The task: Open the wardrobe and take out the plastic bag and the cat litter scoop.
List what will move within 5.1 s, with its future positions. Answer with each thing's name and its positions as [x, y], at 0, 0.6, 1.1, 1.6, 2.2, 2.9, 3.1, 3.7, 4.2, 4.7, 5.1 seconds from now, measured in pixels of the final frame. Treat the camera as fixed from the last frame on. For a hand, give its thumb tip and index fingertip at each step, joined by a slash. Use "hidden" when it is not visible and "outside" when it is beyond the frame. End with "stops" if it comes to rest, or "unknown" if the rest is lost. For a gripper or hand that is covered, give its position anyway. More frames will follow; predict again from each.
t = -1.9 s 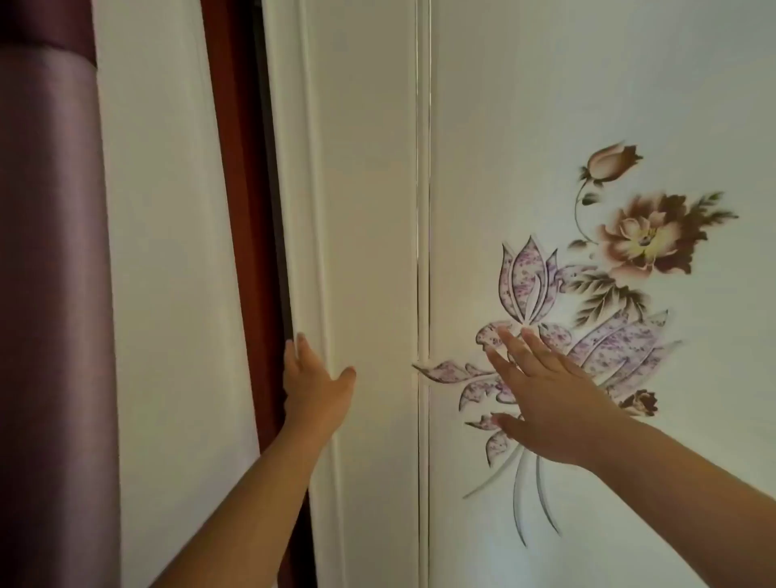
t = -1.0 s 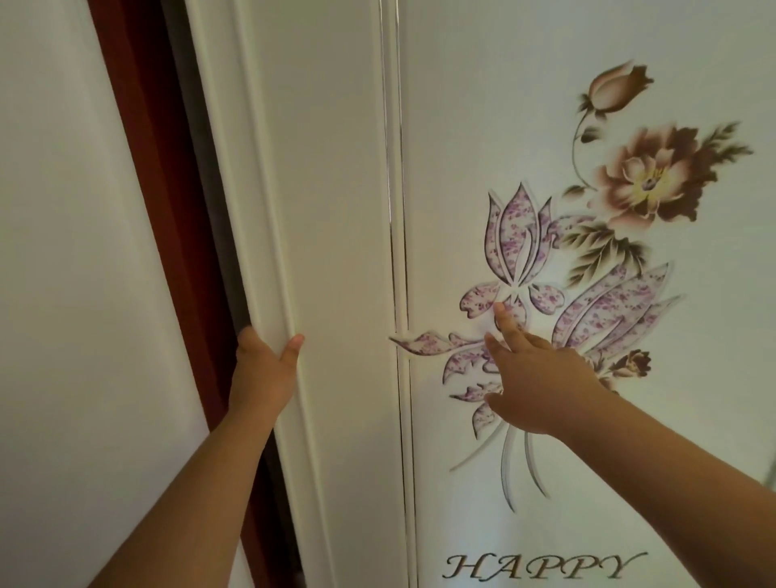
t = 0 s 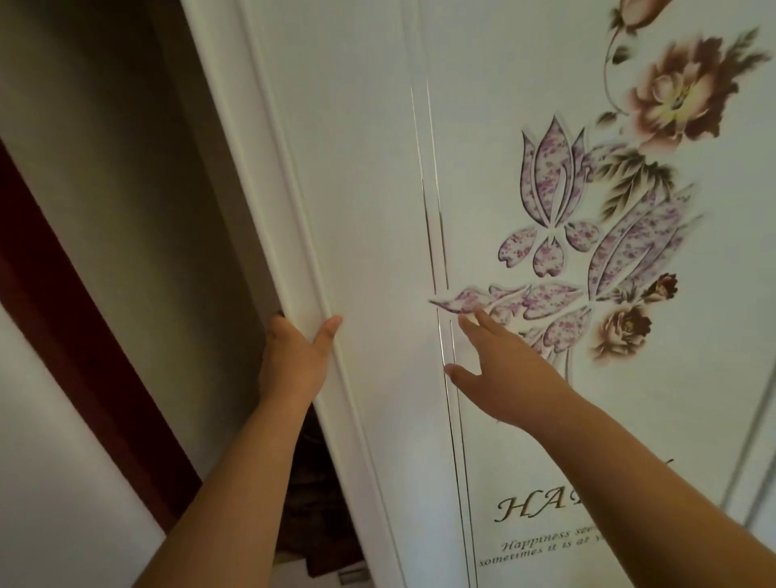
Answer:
white floral sliding wardrobe door: [546, 273] [557, 280] [546, 292] [572, 303] [587, 321] outside outside outside outside outside hidden
orange-red plastic bag: hidden [248, 433] [248, 433] [248, 433] [248, 433] [248, 433] [248, 433] [248, 433] [248, 433] [240, 427] [218, 409]
left hand: [340, 314]/[294, 326] [314, 334]/[293, 322] [303, 353]/[300, 337] [304, 354]/[302, 336] [311, 377]/[307, 353] [229, 445]/[236, 423] [153, 465]/[162, 443] [111, 500]/[119, 487] [145, 475]/[154, 465] [153, 449]/[164, 440] [180, 412]/[176, 374]
right hand: [447, 362]/[463, 309] [407, 390]/[427, 333] [336, 386]/[353, 330] [334, 399]/[355, 341] [338, 417]/[360, 363] [239, 443]/[249, 410] [193, 441]/[202, 403] [183, 465]/[194, 446] [214, 447]/[226, 438] [218, 432]/[230, 436] [183, 391]/[196, 374]

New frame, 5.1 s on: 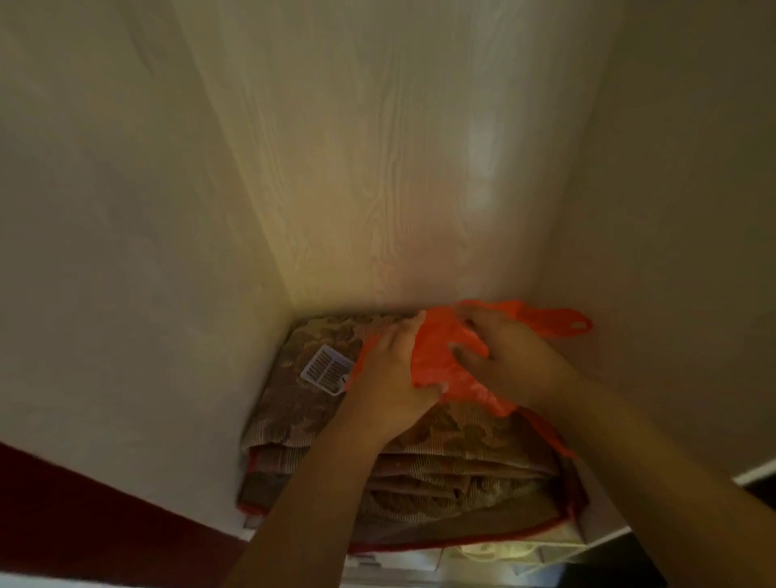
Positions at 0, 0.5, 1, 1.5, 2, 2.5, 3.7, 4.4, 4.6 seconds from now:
orange-red plastic bag: [443, 354] [461, 357] [473, 324] [477, 335] [455, 417] [489, 440] [408, 408] [420, 517] [393, 533]
left hand: [449, 381]/[423, 309] [459, 293]/[471, 264] [447, 301]/[460, 230] [551, 375]/[490, 251] [468, 363]/[467, 339] [515, 379]/[484, 288] [368, 333]/[382, 302] [399, 407]/[397, 366] [373, 421]/[374, 399]
right hand: [453, 348]/[454, 313] [523, 309]/[529, 258] [547, 309]/[559, 254] [510, 319]/[488, 296] [496, 334]/[503, 268] [468, 349]/[459, 332] [394, 456]/[390, 340] [398, 423]/[375, 411] [372, 422]/[356, 419]

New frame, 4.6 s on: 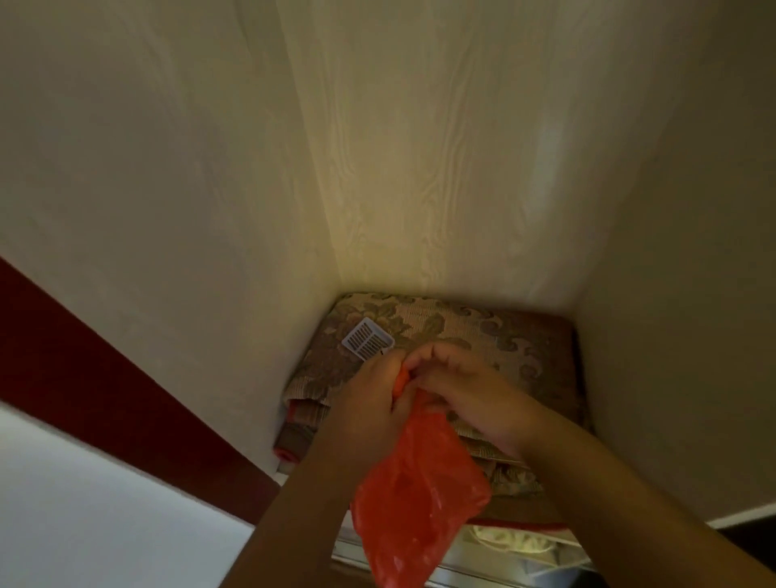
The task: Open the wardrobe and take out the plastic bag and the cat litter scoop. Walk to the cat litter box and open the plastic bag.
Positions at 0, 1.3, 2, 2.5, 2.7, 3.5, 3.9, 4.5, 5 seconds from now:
orange-red plastic bag: [418, 491] [333, 453] [351, 426] [464, 433] [570, 485] outside outside outside hidden
gray slotted cat litter scoop: [370, 341] [374, 347] [420, 350] [630, 351] outside hidden hidden hidden hidden
left hand: [415, 379]/[418, 361] [328, 368]/[330, 363] [358, 334]/[361, 329] [496, 317]/[499, 308] [625, 345]/[628, 333] unknown
right hand: [416, 379]/[401, 374] [384, 403]/[401, 389] [447, 375]/[448, 385] [620, 377]/[624, 404] outside unknown

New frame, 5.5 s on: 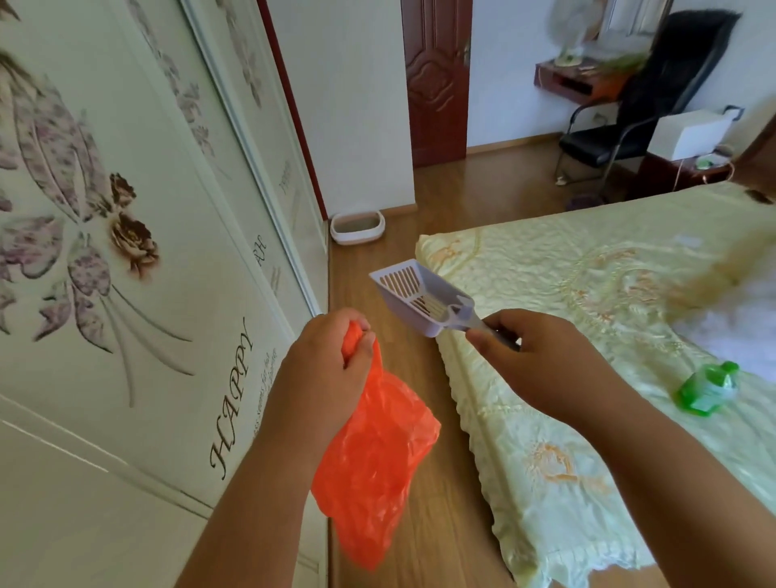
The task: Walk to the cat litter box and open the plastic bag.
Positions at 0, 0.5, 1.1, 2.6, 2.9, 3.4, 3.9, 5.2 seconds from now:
orange-red plastic bag: [376, 451] [342, 352] [294, 293] [329, 187] [319, 169] [317, 156] [329, 133] [315, 121]
gray slotted cat litter scoop: [434, 302] [404, 254] [341, 233] [361, 155] [348, 139] [341, 128] [342, 109] [340, 111]
left hand: [371, 332]/[372, 329] [338, 264]/[339, 264] [291, 229]/[292, 229] [324, 152]/[324, 152] [319, 139]/[319, 140] [316, 128]/[316, 129] [326, 109]/[326, 109] [314, 102]/[314, 103]
right hand: [472, 326]/[489, 353] [432, 269]/[442, 288] [359, 240]/[366, 244] [371, 156]/[376, 162] [356, 142]/[361, 148] [349, 131]/[353, 136] [351, 111]/[354, 116] [346, 113]/[348, 116]

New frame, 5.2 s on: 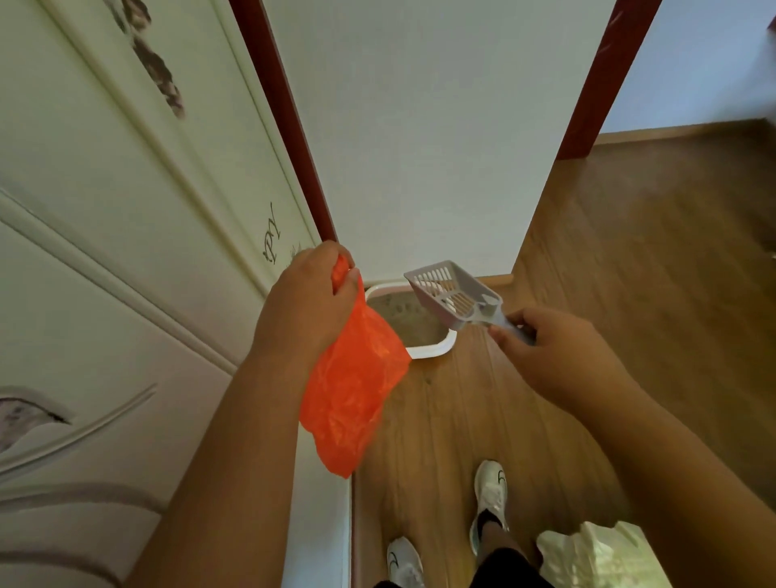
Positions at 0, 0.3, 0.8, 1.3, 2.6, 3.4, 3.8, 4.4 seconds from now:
orange-red plastic bag: [352, 376] [363, 317] [371, 281] [362, 239] [402, 272] [415, 347] [419, 347] [430, 342]
gray slotted cat litter scoop: [463, 299] [460, 241] [438, 209] [416, 187] [425, 226] [428, 308] [429, 304] [421, 294]
left hand: [354, 265]/[353, 263] [353, 214]/[348, 213] [354, 193]/[349, 191] [361, 171]/[361, 171] [400, 240]/[396, 232] [416, 327]/[407, 314] [423, 322]/[421, 315] [425, 315]/[421, 301]
right hand: [491, 325]/[497, 333] [493, 255]/[492, 264] [467, 216]/[471, 227] [435, 194]/[442, 206] [437, 236]/[440, 243] [434, 319]/[436, 323] [435, 316]/[437, 324] [421, 310]/[425, 308]

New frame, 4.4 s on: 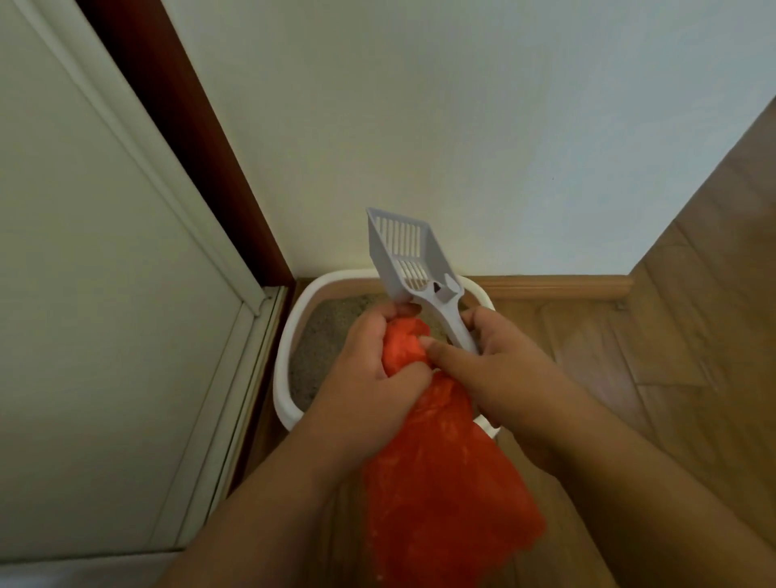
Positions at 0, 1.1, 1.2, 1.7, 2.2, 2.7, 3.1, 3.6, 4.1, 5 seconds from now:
orange-red plastic bag: [443, 485] [447, 456] [451, 455] [440, 425] [447, 412] [440, 432] [445, 454] [486, 482] [424, 495] [419, 492]
gray slotted cat litter scoop: [421, 269] [430, 269] [429, 271] [457, 257] [497, 248] [488, 245] [497, 242] [405, 267] [408, 338] [459, 395]
left hand: [430, 356]/[421, 298] [431, 353]/[410, 342] [441, 364]/[418, 348] [448, 374]/[419, 336] [333, 357]/[370, 333] [424, 403]/[431, 321] [429, 406]/[428, 412] [438, 385]/[442, 412] [403, 390]/[412, 386] [363, 488]/[352, 399]
right hand: [416, 332]/[431, 329] [429, 344]/[445, 344] [419, 340]/[439, 346] [426, 352]/[447, 323] [511, 351]/[502, 322] [493, 352]/[483, 318] [490, 344]/[491, 322] [446, 356]/[459, 334] [443, 409]/[430, 394] [508, 469]/[488, 420]

